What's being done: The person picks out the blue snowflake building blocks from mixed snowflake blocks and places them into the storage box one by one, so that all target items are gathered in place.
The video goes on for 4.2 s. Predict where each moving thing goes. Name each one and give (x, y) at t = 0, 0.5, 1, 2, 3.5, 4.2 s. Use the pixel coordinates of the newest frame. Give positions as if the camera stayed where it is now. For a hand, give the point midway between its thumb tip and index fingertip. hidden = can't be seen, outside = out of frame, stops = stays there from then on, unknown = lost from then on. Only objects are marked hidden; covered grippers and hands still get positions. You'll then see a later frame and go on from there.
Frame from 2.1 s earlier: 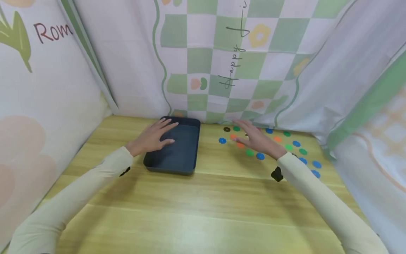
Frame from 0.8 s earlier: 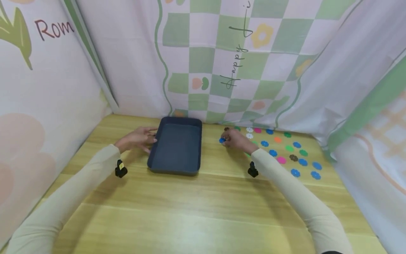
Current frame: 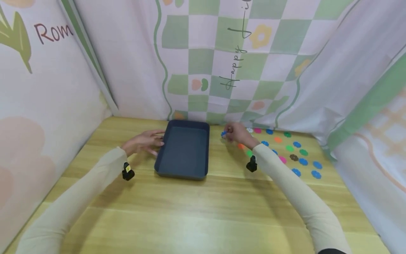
dark rectangular storage tray: (183, 150) (186, 150) (191, 153) stops
blue snowflake block: (224, 134) (213, 125) (197, 129) (181, 133) stops
left hand: (172, 137) (174, 138) (179, 139) stops
right hand: (233, 134) (224, 124) (208, 128) (192, 132) (257, 127) (273, 140)

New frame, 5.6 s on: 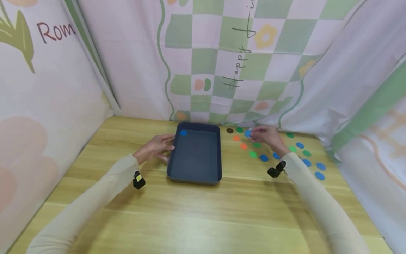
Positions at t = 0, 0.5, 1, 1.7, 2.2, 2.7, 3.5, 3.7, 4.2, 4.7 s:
blue snowflake block: (249, 133) (221, 130) (201, 129) (184, 139) stops
right hand: (260, 133) (233, 129) (213, 128) (195, 137) (193, 140) (195, 139) (231, 126) (247, 126) (277, 134) (283, 152)

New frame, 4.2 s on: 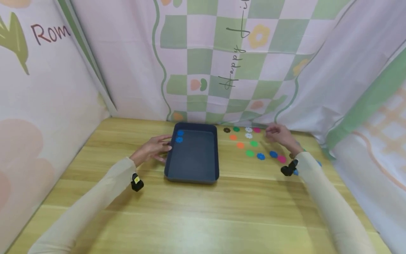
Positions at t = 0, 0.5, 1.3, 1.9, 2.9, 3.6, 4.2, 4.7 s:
blue snowflake block: (273, 154) (273, 154) (273, 151) (261, 142) (216, 135) (191, 139) (179, 149) (177, 149)
right hand: (274, 133) (279, 150) (280, 153) (269, 142) (227, 133) (202, 139) (190, 148) (189, 148)

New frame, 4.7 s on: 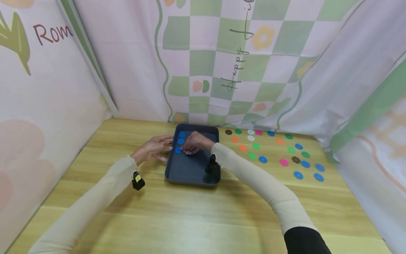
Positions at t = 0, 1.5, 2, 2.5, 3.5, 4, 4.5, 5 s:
blue snowflake block: (320, 167) (320, 167) (320, 167) (319, 165) (317, 161) (277, 146) (227, 138) (197, 146)
right hand: (191, 150) (269, 136) (315, 148) unknown

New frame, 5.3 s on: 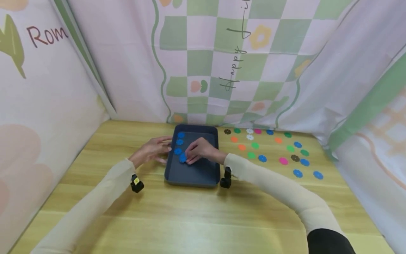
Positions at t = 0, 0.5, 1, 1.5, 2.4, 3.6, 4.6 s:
blue snowflake block: (263, 158) (263, 158) (263, 158) (263, 158) (263, 158) (257, 149) (205, 152)
right hand: (195, 154) (187, 157) (190, 152) (215, 138) (270, 150) (266, 148) (216, 150)

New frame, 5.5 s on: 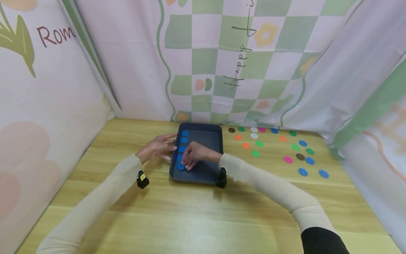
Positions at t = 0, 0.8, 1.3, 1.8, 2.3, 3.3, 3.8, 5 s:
blue snowflake block: (303, 172) (303, 172) (303, 172) (303, 172) (302, 172) (302, 170) (301, 169) (258, 146)
right hand: (191, 163) (191, 163) (197, 157) (219, 147) (254, 141) (311, 169) (309, 173) (267, 145)

